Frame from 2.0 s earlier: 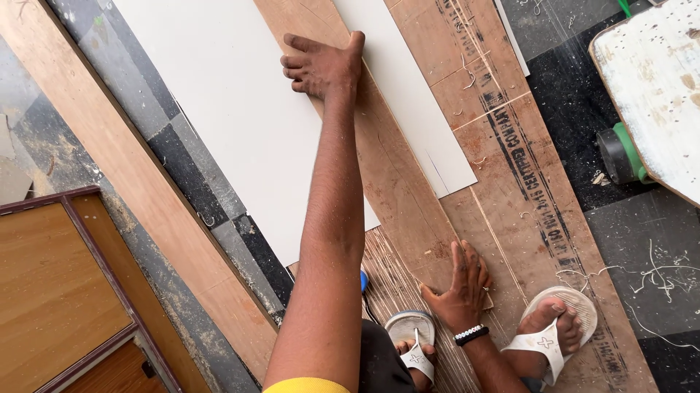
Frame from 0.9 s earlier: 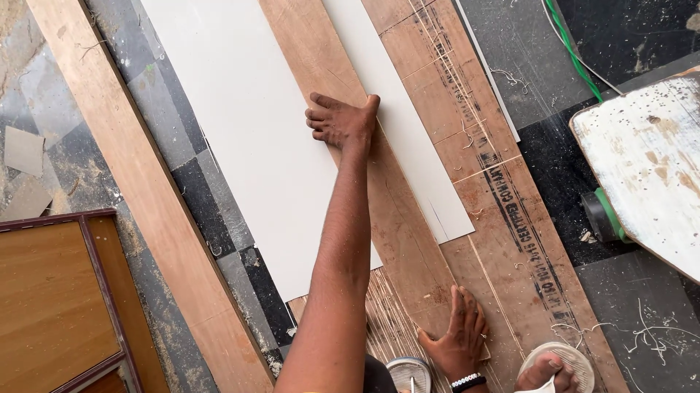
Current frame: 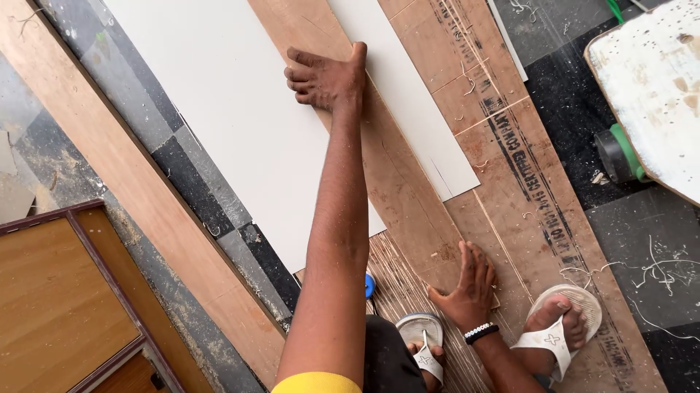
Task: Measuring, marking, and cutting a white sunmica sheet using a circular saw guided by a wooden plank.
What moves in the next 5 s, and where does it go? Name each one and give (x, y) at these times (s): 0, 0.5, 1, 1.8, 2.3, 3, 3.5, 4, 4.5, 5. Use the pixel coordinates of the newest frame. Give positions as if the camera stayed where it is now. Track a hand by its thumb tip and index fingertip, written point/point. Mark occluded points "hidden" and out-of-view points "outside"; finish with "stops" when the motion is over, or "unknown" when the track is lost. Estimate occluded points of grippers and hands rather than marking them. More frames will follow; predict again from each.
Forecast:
wooden guide plank: (370, 131) (330, 41) (322, 14) (380, 123) (379, 116) (379, 125) (395, 130) (402, 132) stops
green circular saw with wooden base plate: (651, 115) (651, 115) outside (525, 217) (522, 236) (496, 227) (478, 237) (466, 238) (461, 235) (463, 230)
left hand: (359, 51)/(287, 53) (360, 39)/(300, 35) (369, 55)/(313, 44) (417, 179)/(354, 110) (412, 180)/(354, 103) (407, 176)/(347, 107) (396, 179)/(371, 122) (386, 171)/(375, 119) stops
right hand: (433, 288)/(465, 242) (654, 223)/(658, 224) (687, 217)/outside (571, 266)/(573, 236) (593, 287)/(556, 280) (580, 269)/(543, 262) (570, 246)/(537, 243) (569, 246)/(534, 237) (566, 245)/(533, 235) (567, 237)/(533, 230)

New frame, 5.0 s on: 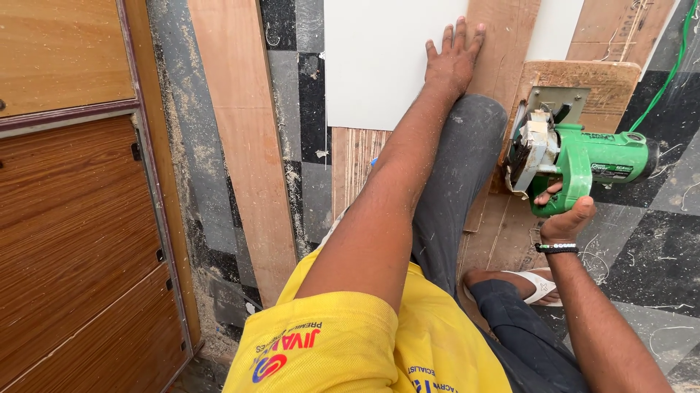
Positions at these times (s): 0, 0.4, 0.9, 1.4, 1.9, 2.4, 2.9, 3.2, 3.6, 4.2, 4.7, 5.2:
wooden guide plank: (498, 55) (496, 57) (495, 58) (498, 57) (498, 57) (498, 57) (504, 37) (494, 10) outside outside outside outside
green circular saw with wooden base plate: (571, 150) (572, 142) (577, 134) (581, 125) (584, 117) (585, 111) (597, 105) (576, 115) (567, 107) (572, 88) (579, 63) (584, 54)
left hand: (453, 76)/(483, 26) (454, 72)/(481, 29) (452, 74)/(479, 31) (451, 67)/(481, 30) (453, 67)/(481, 30) (454, 67)/(479, 32) (483, 62)/(481, 15) outside outside outside stops
right hand: (594, 201)/(552, 190) (596, 194)/(553, 185) (600, 188)/(555, 179) (606, 180)/(560, 172) (609, 175)/(563, 165) (611, 173)/(566, 158) (617, 165)/(570, 156) (594, 174)/(556, 160) (580, 167)/(543, 156) (584, 143)/(540, 141) (595, 118)/(547, 120) (600, 106)/(552, 108)

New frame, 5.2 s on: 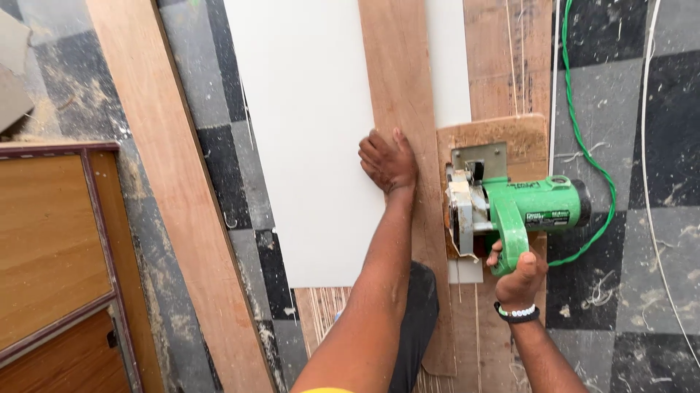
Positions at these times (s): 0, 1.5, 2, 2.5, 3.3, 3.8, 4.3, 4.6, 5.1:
wooden guide plank: (406, 126) (395, 66) (396, 73) (399, 77) (401, 96) (400, 95) (399, 94) (399, 93) (391, 73)
green circular saw with wooden base plate: (506, 200) (509, 160) (509, 152) (511, 136) (506, 114) (505, 95) (501, 71) (501, 61) (492, 71)
left hand: (397, 131)/(374, 131) (396, 126)/(372, 127) (396, 130)/(373, 131) (397, 132)/(373, 133) (398, 137)/(374, 138) (398, 140)/(373, 141) (397, 140)/(372, 141) (397, 140)/(372, 141) (376, 48)/(354, 51)
right hand: (532, 251)/(496, 243) (538, 209)/(500, 204) (539, 200)/(500, 197) (541, 185)/(499, 184) (540, 155)/(497, 158) (539, 135)/(496, 142) (536, 106)/(492, 119) (538, 94)/(494, 107) (522, 113)/(486, 124)

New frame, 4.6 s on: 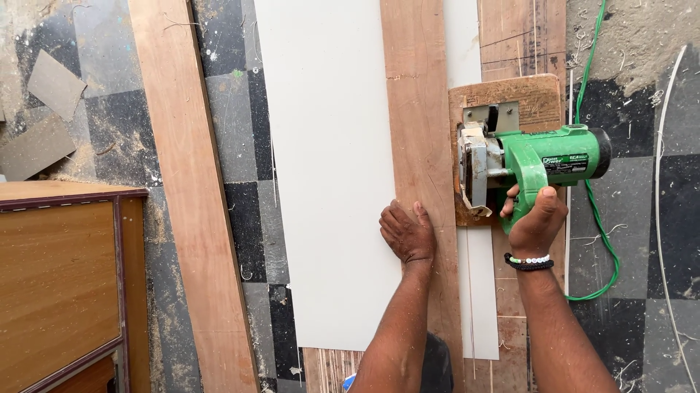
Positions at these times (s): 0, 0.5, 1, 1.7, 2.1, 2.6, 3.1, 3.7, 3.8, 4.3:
wooden guide plank: (422, 162) (416, 144) (413, 109) (414, 113) (414, 113) (415, 113) (415, 110) (418, 110) stops
green circular saw with wooden base plate: (522, 153) (511, 156) (510, 170) (512, 141) (512, 125) (513, 94) (514, 54) outside outside outside
left hand: (417, 203)/(393, 202) (404, 121)/(383, 121) (402, 101)/(383, 105) (401, 106)/(384, 111) stops
right hand: (556, 188)/(513, 190) (539, 197)/(504, 201) (538, 216)/(506, 220) (542, 179)/(506, 192) (542, 165)/(505, 177) (542, 129)/(504, 146) (544, 85)/(504, 112) (543, 13)/(504, 50) outside/(505, 35) outside/(508, 24)

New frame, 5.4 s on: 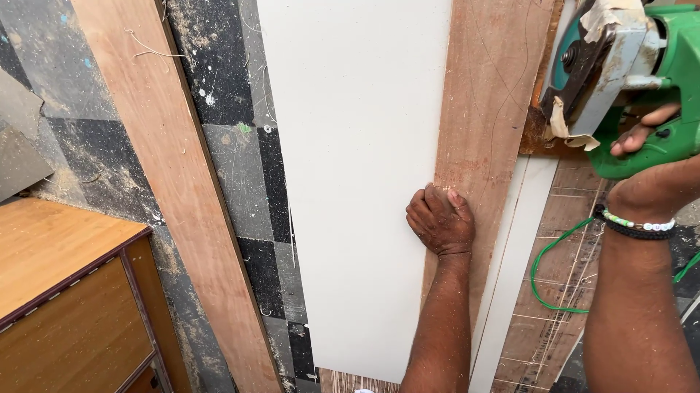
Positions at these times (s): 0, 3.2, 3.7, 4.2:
wooden guide plank: (472, 191) (482, 176) (481, 178) (474, 188)
green circular saw with wooden base plate: (634, 66) (625, 7) hidden hidden
right hand: outside/(645, 140) (693, 57)/(669, 62) unknown

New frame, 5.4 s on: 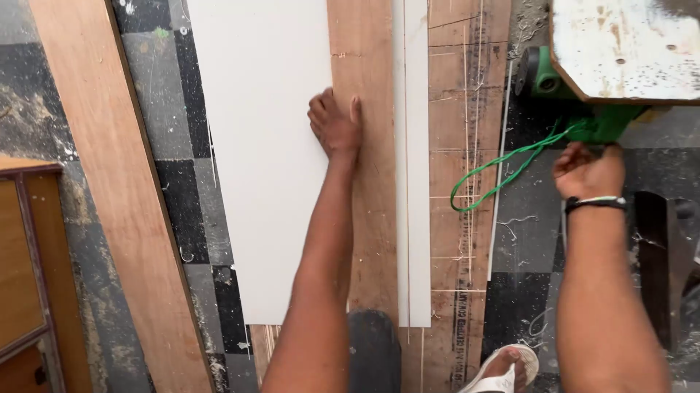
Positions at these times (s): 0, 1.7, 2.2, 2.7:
wooden guide plank: (366, 142) hidden (218, 288) (160, 236)
green circular saw with wooden base plate: (612, 71) outside stops
right hand: (607, 135)/(583, 137) (354, 266)/(355, 254) (267, 362)/(272, 317) (354, 259)/(355, 253)

